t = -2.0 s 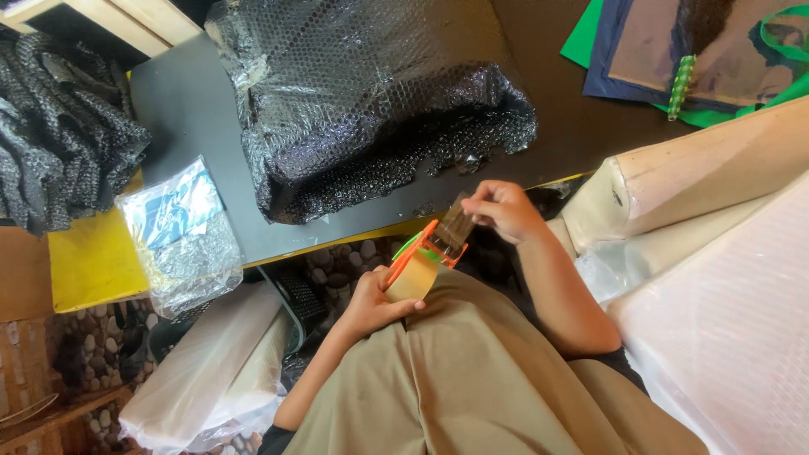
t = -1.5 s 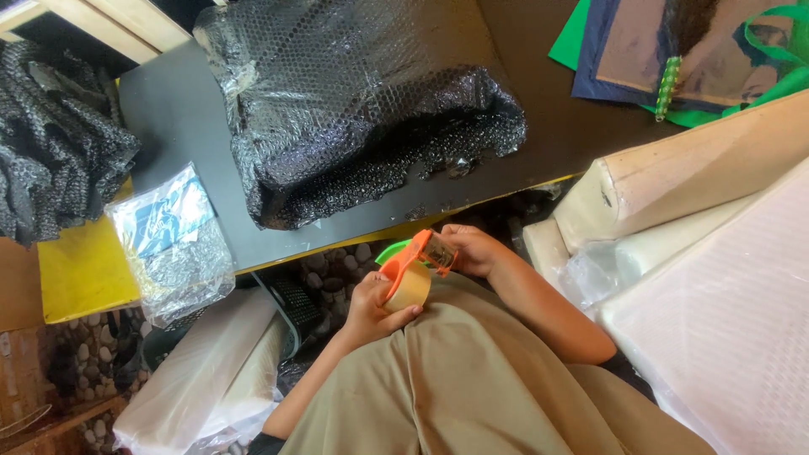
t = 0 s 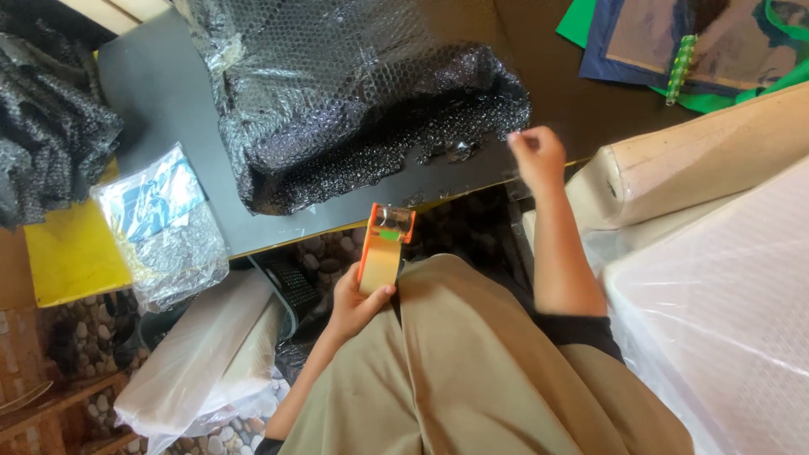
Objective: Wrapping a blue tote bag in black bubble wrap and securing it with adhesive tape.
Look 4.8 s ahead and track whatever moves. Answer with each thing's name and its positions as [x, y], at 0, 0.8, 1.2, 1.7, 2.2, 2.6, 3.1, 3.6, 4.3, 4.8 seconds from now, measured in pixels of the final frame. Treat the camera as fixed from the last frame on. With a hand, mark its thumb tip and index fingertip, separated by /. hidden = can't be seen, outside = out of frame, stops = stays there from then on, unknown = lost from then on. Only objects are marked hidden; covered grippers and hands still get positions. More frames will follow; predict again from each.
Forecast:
orange and green tape dispenser: [384, 248] [408, 240] [410, 247] [413, 250] [417, 257] [419, 268] [412, 263] [402, 270] [398, 247] [394, 246]
strip of clear tape: hidden hidden hidden [451, 231] [454, 216] [454, 245] [479, 211] [485, 193] [487, 185] [487, 185]
left hand: [392, 286]/[376, 268] [428, 279]/[407, 268] [435, 287]/[408, 273] [414, 285]/[403, 276] [418, 298]/[404, 272] [423, 306]/[403, 297] [413, 302]/[396, 293] [405, 304]/[390, 293] [415, 293]/[391, 282] [408, 283]/[394, 273]
right hand: [509, 136]/[520, 137] [428, 217]/[438, 223] [425, 248]/[442, 235] [456, 220]/[474, 221] [460, 197]/[473, 203] [442, 236]/[458, 244] [485, 205]/[491, 200] [484, 188]/[489, 180] [411, 235]/[415, 213] [417, 224]/[422, 224]

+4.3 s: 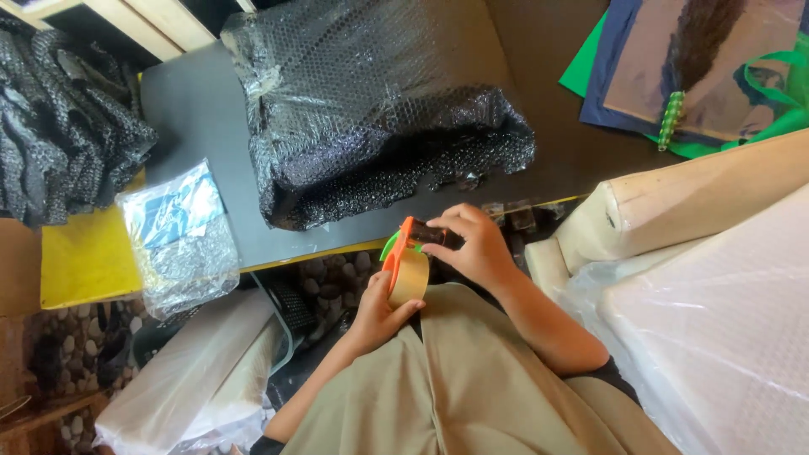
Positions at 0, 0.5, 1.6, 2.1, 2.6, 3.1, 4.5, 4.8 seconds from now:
orange and green tape dispenser: [408, 260] [405, 259] [408, 264] [410, 268] [405, 267] [389, 270] [368, 254] [321, 257]
strip of clear tape: hidden hidden [455, 211] [444, 239] [459, 257] [467, 230] [461, 221] [461, 221]
left hand: [423, 305]/[399, 294] [417, 295]/[403, 286] [403, 295]/[398, 283] [402, 299]/[396, 296] [399, 298]/[394, 292] [383, 295]/[378, 295] [378, 292]/[363, 282] [335, 296]/[322, 279]
right hand: [424, 245]/[429, 225] [428, 239]/[432, 239] [466, 195]/[479, 197] [440, 220]/[452, 227] [459, 245]/[470, 241] [458, 221]/[470, 212] [376, 239]/[385, 232] [337, 235]/[342, 237]

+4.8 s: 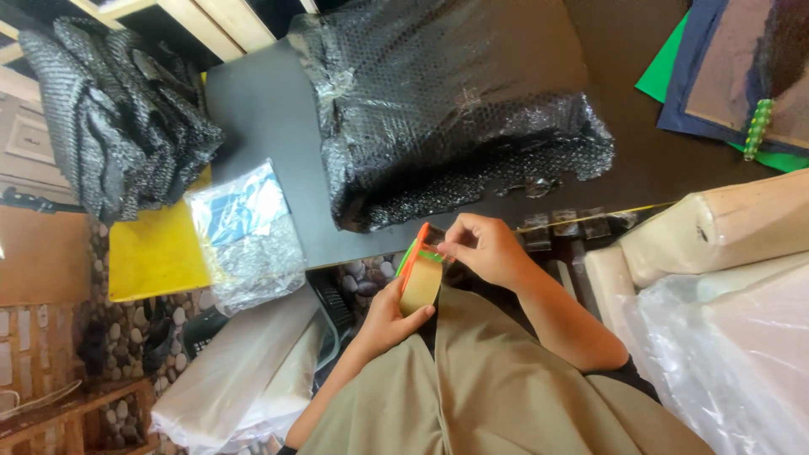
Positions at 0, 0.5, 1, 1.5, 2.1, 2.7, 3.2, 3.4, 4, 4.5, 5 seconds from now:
orange and green tape dispenser: [420, 269] [387, 287] [394, 290] [412, 274] [423, 260] [409, 254] [396, 256] [396, 256] [405, 258] [424, 263] [429, 269]
strip of clear tape: hidden [420, 240] [429, 254] [451, 265] [502, 242] [502, 233] stops
strip of clear tape: hidden hidden hidden hidden hidden hidden hidden hidden hidden [451, 251] [483, 231]
left hand: [436, 309]/[419, 290] [381, 316]/[377, 308] [378, 318]/[381, 311] [396, 306]/[393, 296] [406, 289]/[407, 284] [408, 291]/[394, 262] [397, 293]/[389, 283] [396, 294]/[386, 281] [402, 299]/[388, 286] [422, 306]/[407, 287] [420, 301]/[413, 287]
right hand: [440, 248]/[446, 251] [429, 215]/[445, 218] [437, 230]/[449, 236] [459, 270]/[463, 265] [498, 234]/[502, 227] [499, 220]/[515, 203] [418, 235]/[423, 227] [418, 237]/[422, 237] [427, 251]/[434, 247] [457, 252]/[470, 250] [500, 222]/[512, 221]

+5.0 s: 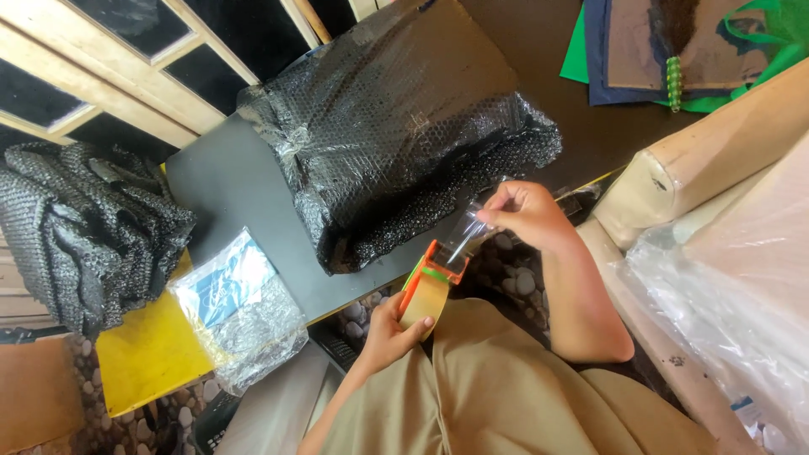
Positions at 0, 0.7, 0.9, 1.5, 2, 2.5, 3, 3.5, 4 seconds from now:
orange and green tape dispenser: [429, 283] [420, 297] [415, 301] [398, 294] [399, 289] [395, 283] [387, 286] [379, 300] [403, 301]
strip of clear tape: [469, 231] [448, 275] [445, 282] [448, 283] [463, 248] stops
left hand: [429, 317]/[418, 306] [420, 332]/[410, 323] [419, 336]/[406, 327] [400, 328]/[384, 321] [404, 319]/[391, 320] [413, 312]/[391, 303] [405, 314]/[387, 304] [391, 341]/[367, 328] [401, 338]/[385, 333]
right hand: [481, 219]/[493, 215] [438, 264]/[453, 267] [441, 274]/[450, 278] [456, 279]/[462, 274] [460, 244]/[461, 238] [429, 221]/[431, 208] [401, 261]/[408, 263] [391, 290]/[404, 288] [439, 251]/[451, 252]

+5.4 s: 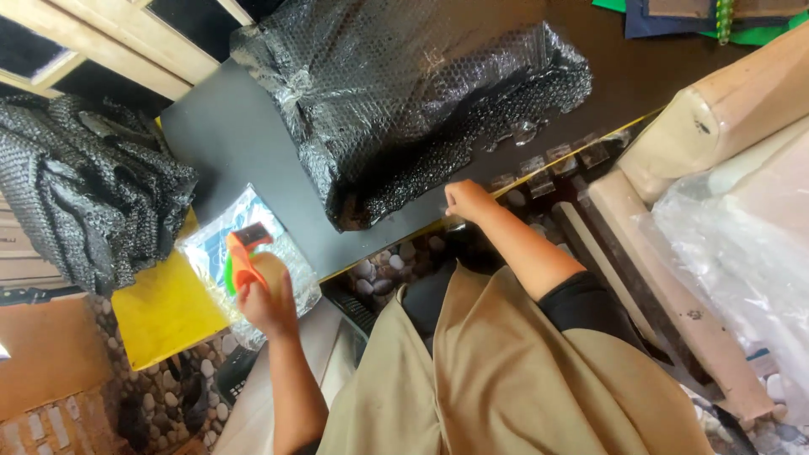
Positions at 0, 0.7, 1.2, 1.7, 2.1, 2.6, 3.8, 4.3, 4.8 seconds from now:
black bubble-wrapped package: [411, 99] [411, 99] [402, 66] [406, 68] [407, 71] [409, 73] [425, 59] [426, 52] [418, 47]
left hand: [289, 271]/[271, 279] [310, 251]/[290, 241] [434, 148]/[431, 129] [444, 146]/[427, 129] [461, 169]/[426, 127] [423, 152]/[419, 140] [412, 134]/[412, 130] [423, 106]/[410, 104] [419, 99]/[408, 98]
right hand: [447, 216]/[453, 208] [489, 235]/[493, 230] [485, 104]/[475, 99] [473, 142]/[469, 131] [457, 144]/[460, 137] [450, 119]/[444, 109] [438, 103]/[441, 101] [432, 95]/[442, 91] [586, 103]/[594, 98]

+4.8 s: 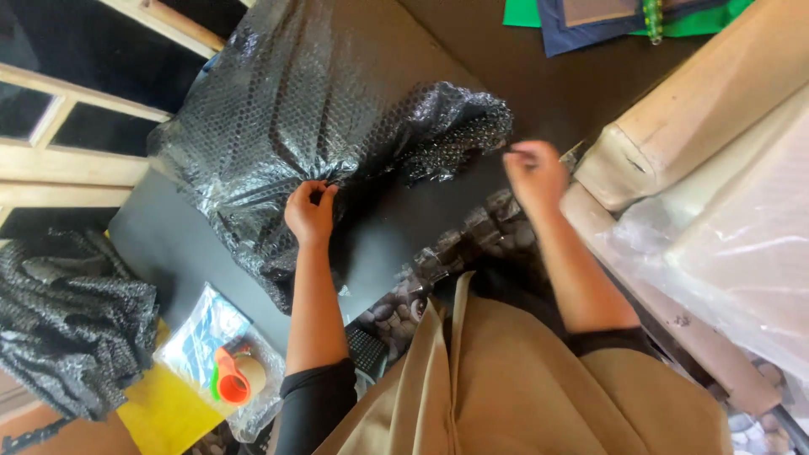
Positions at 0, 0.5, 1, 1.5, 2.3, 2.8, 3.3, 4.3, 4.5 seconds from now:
black bubble-wrapped package: [322, 133] [321, 133] [321, 133] [327, 136] [321, 136] [319, 133] [312, 132] [312, 157] [304, 160]
strip of clear tape: [529, 191] [529, 192] [350, 197] [342, 185] [334, 182] [332, 175] [334, 180] hidden hidden
left hand: [336, 188]/[323, 192] [333, 188]/[321, 192] [334, 188]/[321, 192] [333, 187]/[322, 192] [322, 185]/[318, 192] [335, 178]/[323, 191] [329, 188]/[323, 192] [302, 302]/[283, 300] [322, 311]/[291, 279]
right hand: [508, 155]/[516, 149] [537, 193]/[538, 193] [356, 200]/[361, 194] [350, 186]/[364, 183] [337, 173]/[346, 174] [340, 170]/[342, 174] [350, 178]/[340, 170] [311, 267]/[313, 269] [325, 280]/[327, 284]

